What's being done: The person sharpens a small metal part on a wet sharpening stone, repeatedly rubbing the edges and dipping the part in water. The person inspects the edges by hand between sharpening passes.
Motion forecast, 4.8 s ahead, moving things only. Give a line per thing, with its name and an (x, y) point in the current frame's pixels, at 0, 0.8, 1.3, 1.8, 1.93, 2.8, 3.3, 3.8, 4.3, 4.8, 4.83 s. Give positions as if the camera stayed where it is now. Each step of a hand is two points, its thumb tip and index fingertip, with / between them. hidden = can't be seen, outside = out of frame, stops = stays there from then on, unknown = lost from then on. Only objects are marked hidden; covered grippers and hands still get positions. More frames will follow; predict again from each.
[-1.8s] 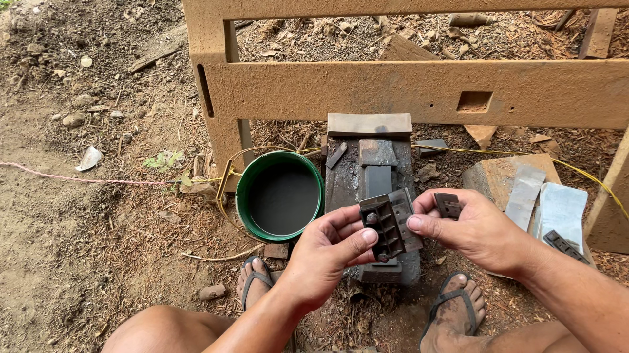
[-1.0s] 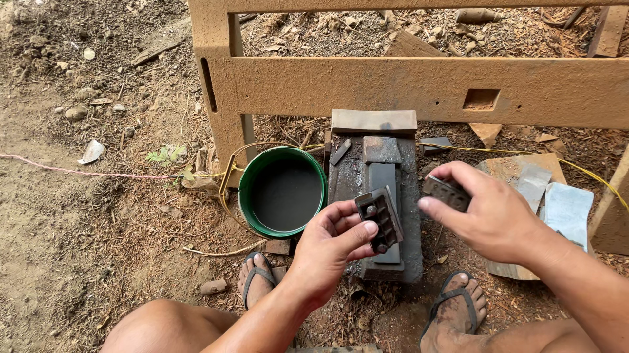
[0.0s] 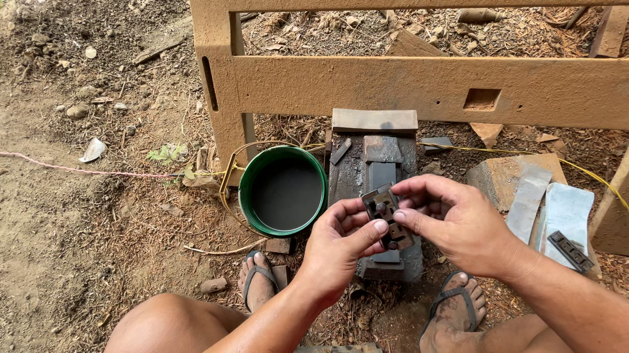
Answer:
metal blade sharpening jig with wing nuts: (386, 219) (376, 203) (373, 201) (377, 205) (379, 208) (386, 220) (383, 221) (386, 221) (386, 215) (368, 226) (366, 229)
dark slotted metal clamp plate: (390, 218) (374, 204) (369, 202) (374, 207) (376, 211) (384, 220) (381, 220) (383, 222) (382, 216) hidden hidden
left hand: (380, 223)/(373, 205) (372, 213)/(361, 199) (368, 214)/(354, 198) (370, 213)/(369, 195) (372, 215)/(366, 192) (379, 224)/(369, 189) (377, 224)/(367, 191) (379, 225)/(371, 191) (376, 220)/(366, 189) (365, 215)/(360, 194) (365, 215)/(359, 197)
right hand: (401, 217)/(394, 198) (394, 245)/(394, 225) (391, 242)/(391, 221) (393, 249)/(391, 220) (397, 250)/(391, 210) (395, 255)/(394, 234) (396, 257)/(389, 242) (402, 239)/(406, 176) (399, 238)/(404, 173) (395, 249)/(388, 187) (395, 251)/(386, 189)

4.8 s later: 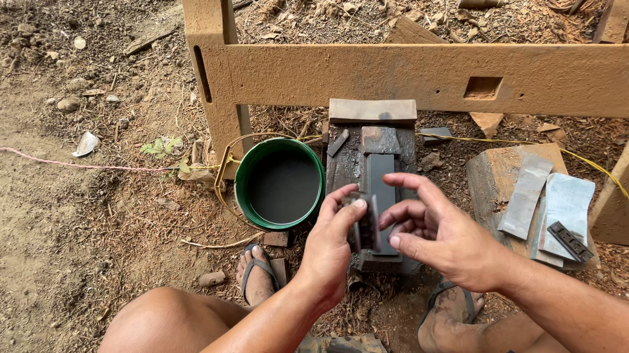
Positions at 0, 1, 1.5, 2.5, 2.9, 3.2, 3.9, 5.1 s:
left hand: (362, 208)/(357, 189) (376, 252)/(379, 199) (377, 252)/(384, 202) (378, 256)/(386, 202) (376, 255)/(381, 202) (375, 251)/(380, 199) (378, 253)/(383, 200) (363, 246)/(370, 200)
right hand: (393, 244)/(384, 181) (405, 245)/(381, 225) (406, 238)/(389, 220) (409, 239)/(385, 217) (404, 240)/(385, 221) (407, 240)/(391, 219) (405, 242)/(388, 218) (400, 250)/(388, 230)

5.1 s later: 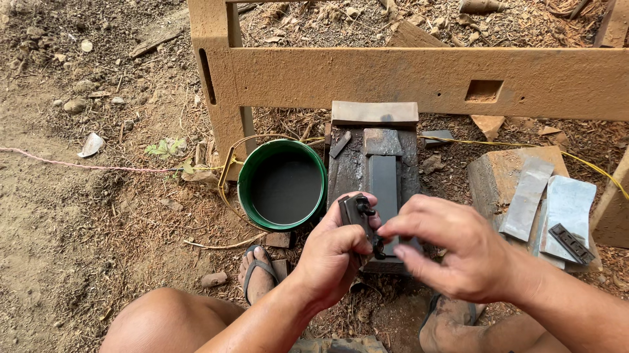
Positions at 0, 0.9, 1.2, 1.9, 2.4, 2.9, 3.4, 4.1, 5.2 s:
metal blade sharpening jig with wing nuts: (360, 224) (359, 225) (358, 220) (351, 217) (347, 215) (346, 214) (351, 222) (365, 246) (368, 255)
left hand: (365, 246)/(372, 201) (372, 226)/(369, 202) (372, 227)/(368, 202) (360, 224)/(358, 200) (356, 219)/(354, 198) (355, 218)/(352, 196) (359, 227)/(359, 200) (331, 188)/(388, 212) (342, 197)/(394, 209)
right hand: (402, 250)/(390, 230) (379, 258)/(382, 238) (381, 249)/(383, 241) (383, 249)/(377, 228) (386, 261)/(371, 237) (387, 265)/(372, 241) (383, 258)/(375, 228) (373, 282)/(362, 209) (383, 284)/(355, 237)

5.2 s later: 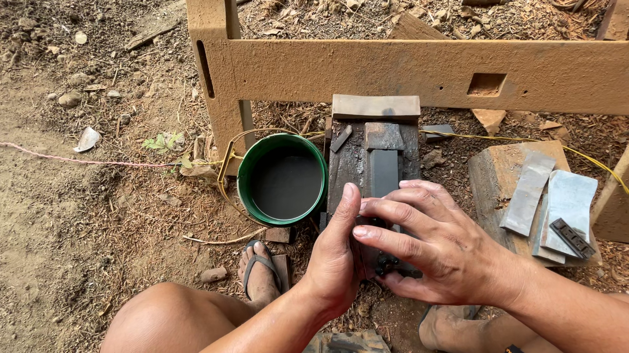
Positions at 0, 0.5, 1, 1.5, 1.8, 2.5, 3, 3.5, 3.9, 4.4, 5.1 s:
metal blade sharpening jig with wing nuts: (371, 250) (371, 251) (368, 247) (348, 230) (370, 247) (365, 240) (354, 238) (343, 221) (332, 213) (339, 211) (337, 196)
left hand: (345, 191)/(397, 204) (339, 194)/(383, 211) (339, 196)/(377, 217) (385, 252)/(359, 208) (443, 297)/(382, 217) (435, 284)/(377, 215) (401, 268)/(364, 213) (376, 221)/(359, 204) (358, 211)/(351, 196) (366, 202)/(354, 192) (355, 188)/(358, 180)
right hand: (385, 279)/(358, 231) (386, 281)/(360, 241) (379, 278)/(354, 240) (391, 265)/(384, 212) (394, 255)/(377, 243) (385, 244)/(375, 238) (385, 239)/(371, 240) (357, 240)/(365, 229) (361, 210)/(350, 232) (355, 227)/(371, 205) (355, 220)/(377, 204)

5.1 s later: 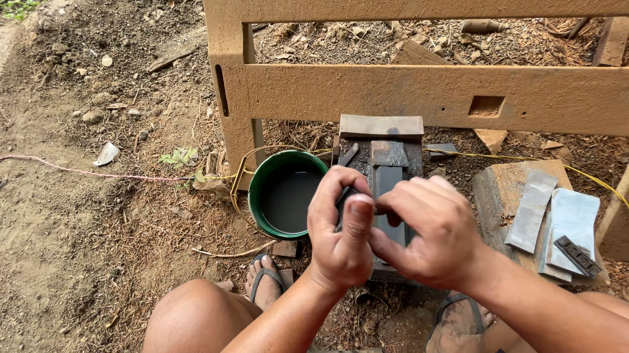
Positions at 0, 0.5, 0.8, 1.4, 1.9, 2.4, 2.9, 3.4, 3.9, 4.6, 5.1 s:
metal blade sharpening jig with wing nuts: (347, 208) (367, 218) (362, 206) (379, 235) (374, 233) (369, 211) (360, 198) (377, 184) (399, 221) (419, 211) (409, 218)
left hand: (364, 200)/(366, 194) (393, 219)/(379, 199) (371, 189)/(377, 194) (372, 197)/(395, 218) (351, 197)/(385, 222) (331, 172)/(371, 192) (323, 167)/(355, 173) (375, 153)/(379, 159) (443, 237)/(400, 162) (384, 228)/(378, 190) (374, 230)/(375, 206)
right hand: (363, 231)/(384, 217) (391, 218)/(384, 247) (387, 219)/(393, 226) (379, 253)/(397, 231) (370, 247)/(392, 231) (376, 224)/(401, 210) (373, 207)/(388, 217) (381, 190)/(382, 205) (402, 246)/(395, 197) (452, 225)/(437, 192) (455, 225)/(431, 201)

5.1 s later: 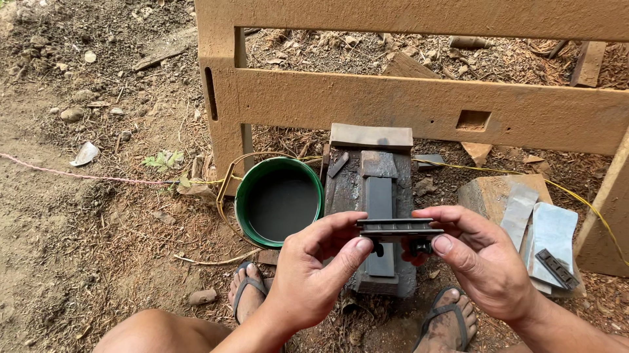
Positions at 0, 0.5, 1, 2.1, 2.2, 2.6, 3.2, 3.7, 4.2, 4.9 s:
metal blade sharpening jig with wing nuts: (398, 232) (397, 232) (398, 232) (393, 230) (380, 227) (386, 234) (420, 213) (431, 254) (378, 242) (376, 243)
left hand: (363, 245)/(365, 220) (364, 246)/(365, 221) (365, 247)/(366, 221) (369, 246)/(363, 221) (361, 234)/(357, 222) (367, 239)/(361, 234) (318, 193)/(319, 200) (297, 187)/(291, 196) (367, 240)/(366, 221) (364, 253)/(361, 227)
right hand: (443, 241)/(419, 216) (442, 241)/(419, 217) (442, 240)/(418, 218) (441, 225)/(413, 221) (433, 232)/(414, 217) (403, 259)/(399, 230) (431, 244)/(435, 215) (434, 276)/(436, 249) (384, 254)/(386, 233) (382, 249)/(383, 229)

